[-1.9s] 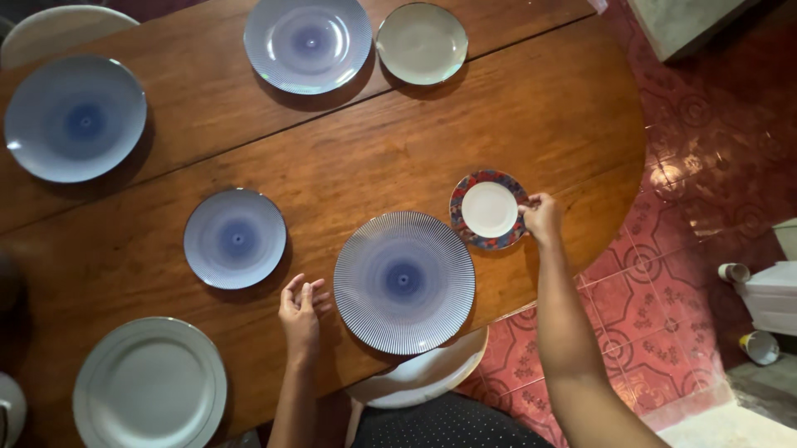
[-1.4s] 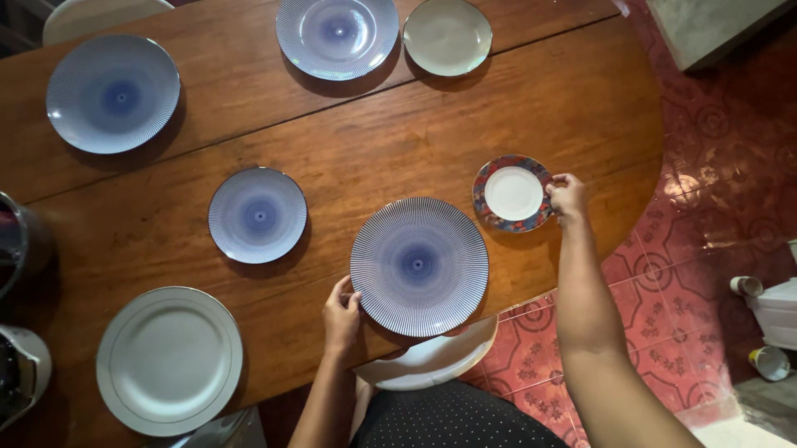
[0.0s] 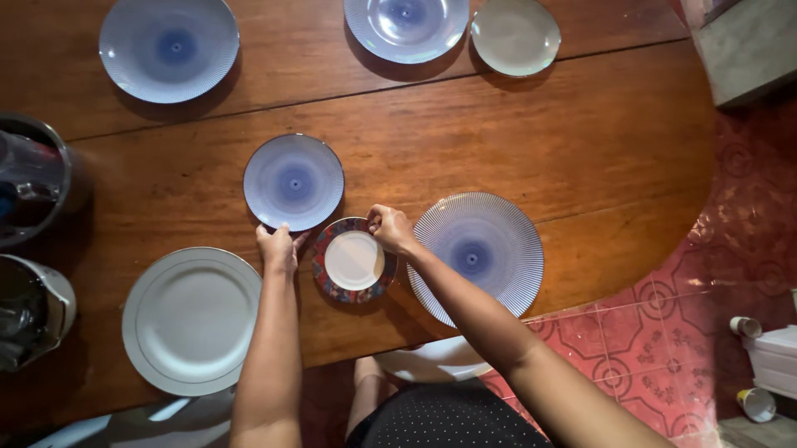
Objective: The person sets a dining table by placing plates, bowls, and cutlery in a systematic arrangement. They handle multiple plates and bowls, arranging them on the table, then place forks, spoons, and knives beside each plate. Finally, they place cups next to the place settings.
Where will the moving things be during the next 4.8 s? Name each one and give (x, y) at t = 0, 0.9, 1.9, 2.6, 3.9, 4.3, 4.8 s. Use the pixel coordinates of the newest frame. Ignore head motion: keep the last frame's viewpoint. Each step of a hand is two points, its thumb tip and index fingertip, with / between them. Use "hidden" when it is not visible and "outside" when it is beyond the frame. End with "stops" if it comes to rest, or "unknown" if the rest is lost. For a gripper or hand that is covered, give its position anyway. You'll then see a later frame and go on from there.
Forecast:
small blue striped plate: (294, 183) (286, 178) (271, 175) (271, 170) (151, 171) (153, 172) (170, 158)
large blue striped plate: (171, 45) (171, 45) (171, 45) (171, 45) (173, 46) (163, 51) (156, 54)
steel bowl holding cups: (19, 180) (19, 180) (5, 187) outside stops
left hand: (285, 222)/(274, 215) (247, 219)/(236, 224) (60, 201)/(67, 186) (24, 209)/(25, 192) (141, 218)/(122, 210) (144, 217)/(126, 208) (156, 202)/(143, 188)
right hand: (372, 225)/(369, 219) (344, 197)/(354, 172) (310, 169)/(323, 161) (309, 160)/(314, 146) (219, 66)/(233, 58) (205, 78)/(216, 68) (268, 89)/(277, 82)

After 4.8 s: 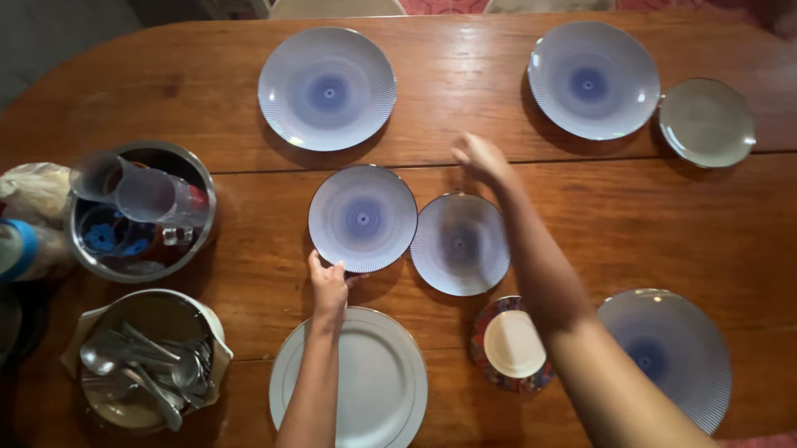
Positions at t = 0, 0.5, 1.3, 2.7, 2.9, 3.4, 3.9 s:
small blue striped plate: (362, 218) (411, 188) (427, 179) (423, 172) stops
small blue striped plate: (461, 244) (482, 256) (586, 260) (382, 371) (368, 383) (304, 327) (283, 285)
tan handled cutlery dish: (149, 361) (149, 361) (149, 361) (149, 361) (149, 361) (174, 380) (175, 369)
left hand: (340, 260)/(323, 241) (388, 229)/(372, 209) (410, 218)/(394, 198) outside/(201, 446) (184, 423)/(213, 417) (189, 422)/(206, 405) (198, 409)/(214, 393)
right hand: (453, 152)/(459, 144) (507, 216)/(505, 208) (609, 232)/(606, 223) (433, 307)/(429, 296) (422, 318)/(416, 306) (367, 284)/(365, 271) (334, 255)/(334, 247)

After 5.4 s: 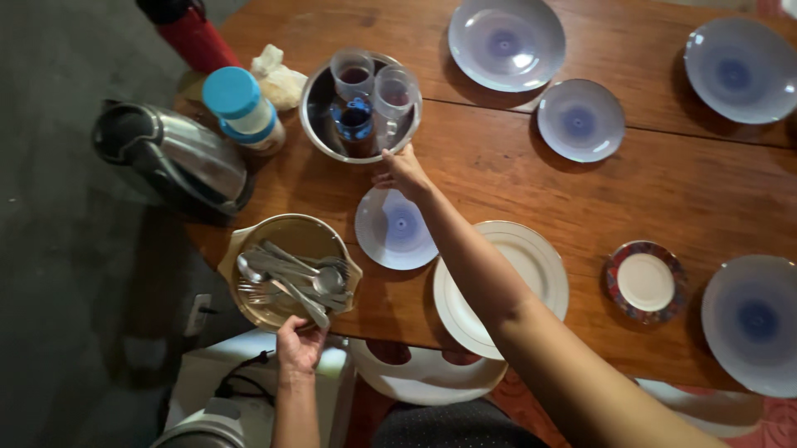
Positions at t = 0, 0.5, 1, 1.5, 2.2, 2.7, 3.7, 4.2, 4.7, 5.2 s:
steel bowl holding cups: (361, 108) (351, 97) (341, 99) (340, 99) (334, 109) stops
metal spoon: hidden hidden hidden hidden hidden hidden hidden (286, 279) (363, 290) (426, 343)
left hand: (302, 318)/(309, 307) (299, 318)/(305, 309) (296, 322)/(304, 310) (302, 320)/(310, 310) (301, 320)/(307, 309) (281, 320)/(288, 320) (284, 286)/(288, 270) (282, 273)/(285, 269) (372, 295)/(374, 296) (435, 348)/(440, 350)
right hand: (383, 152)/(394, 142) (384, 126)/(377, 116) (398, 86)/(395, 88) (383, 113)/(386, 89) (403, 220)/(401, 204) (380, 266)/(374, 253) (438, 347)/(431, 331) (455, 356)/(446, 340) (460, 343)/(451, 328) (445, 342)/(437, 341)

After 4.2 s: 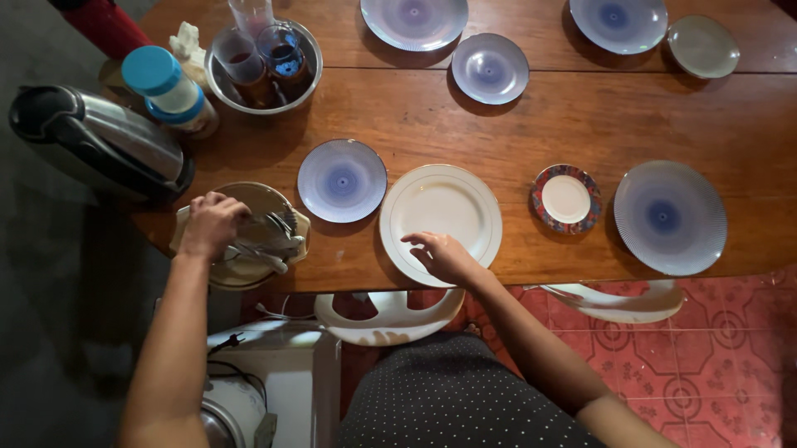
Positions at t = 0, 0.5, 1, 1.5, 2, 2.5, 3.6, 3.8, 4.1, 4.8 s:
metal fork: hidden hidden (398, 248) (410, 255) (432, 253) (429, 233) (487, 244) (489, 241) (451, 234) (422, 243)
metal spoon: hidden hidden hidden (409, 259) (432, 258) (431, 237) (489, 236) (494, 237) (478, 237) (478, 237)
metal spoon: hidden hidden hidden (400, 261) (408, 259) (393, 262) (415, 256) (415, 257) (406, 259) (393, 266)
metal spoon: (249, 224) (323, 204) (388, 254) (393, 260) (398, 262) (385, 263) (407, 259) (405, 259) (397, 262) (387, 267)
left hand: (244, 218)/(247, 215) (332, 207)/(334, 210) (396, 255)/(401, 258) (404, 260)/(408, 260) (409, 260)/(413, 264) (393, 256)/(397, 265) (416, 254)/(420, 258) (415, 255)/(418, 260) (406, 258)/(409, 263) (394, 263)/(398, 268)
right hand: (412, 252)/(403, 241) (415, 240)/(406, 231) (403, 248)/(397, 251) (411, 255)/(407, 257) (432, 250)/(429, 251) (427, 230)/(429, 232) (486, 232)/(490, 232) (493, 227)/(496, 227) (450, 231)/(451, 231) (419, 240)/(424, 239)

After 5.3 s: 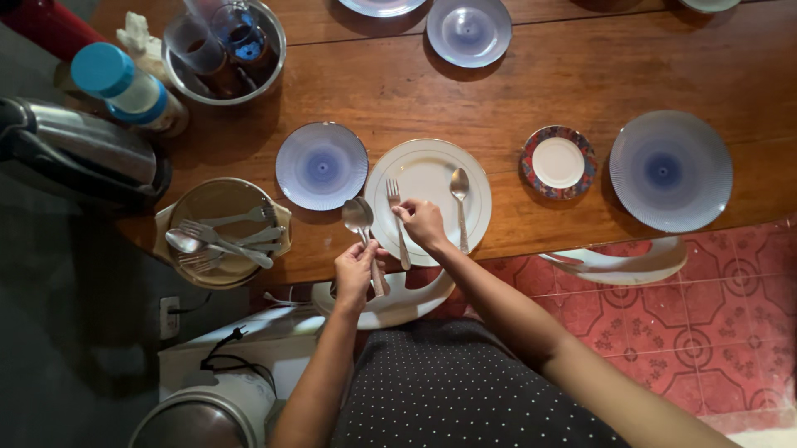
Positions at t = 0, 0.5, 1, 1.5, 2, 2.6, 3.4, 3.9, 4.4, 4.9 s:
metal fork: (398, 223) (380, 227) stops
metal spoon: (372, 245) (398, 243) (274, 223) (222, 238) (230, 211) (630, 231) (608, 206) (626, 213) (674, 213) (670, 206)
metal spoon: (366, 246) (395, 246) (246, 286) (207, 321) (223, 300) (440, 225) (541, 232) stops
metal fork: hidden hidden hidden (221, 248) (210, 219) (612, 229) (594, 206) (604, 210) (616, 205) (616, 205)
left hand: (375, 243)/(379, 247) (402, 242)/(409, 245) (243, 279)/(254, 276) (207, 315)/(219, 309) (220, 295)/(233, 289) (445, 223)/(451, 226) (547, 227)/(548, 236) (550, 224)/(550, 233) (557, 223)/(558, 229) (552, 224)/(551, 235)
right hand: (395, 210)/(397, 212) (401, 234)/(397, 236) (263, 231)/(270, 222) (208, 245)/(218, 239) (215, 228)/(222, 224) (615, 227)/(614, 236) (594, 207)/(594, 210) (612, 206)/(617, 207) (673, 209)/(678, 201) (669, 204)/(678, 191)

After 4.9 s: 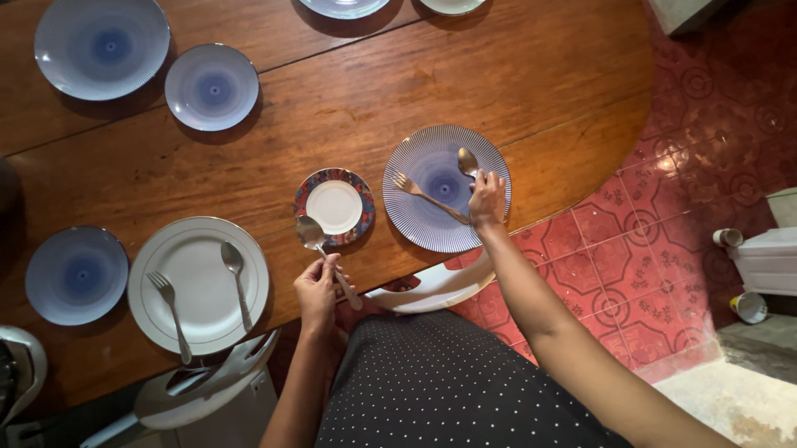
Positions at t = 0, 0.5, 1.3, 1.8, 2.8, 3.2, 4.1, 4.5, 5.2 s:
metal spoon: (478, 185) (474, 178) (470, 177) (472, 176) (461, 180) stops
metal spoon: (327, 261) (325, 262) (330, 260) (330, 261) (332, 256) (295, 270) outside outside outside
left hand: (333, 255)/(340, 264) (328, 256)/(337, 265) (335, 255)/(343, 260) (334, 255)/(343, 264) (336, 251)/(344, 253) (296, 270)/(307, 270) outside outside outside
right hand: (477, 184)/(480, 169) (473, 176)/(479, 157) (421, 206)/(421, 191) (455, 187)/(463, 171) (442, 176)/(448, 158) (303, 262)/(300, 269) outside outside outside

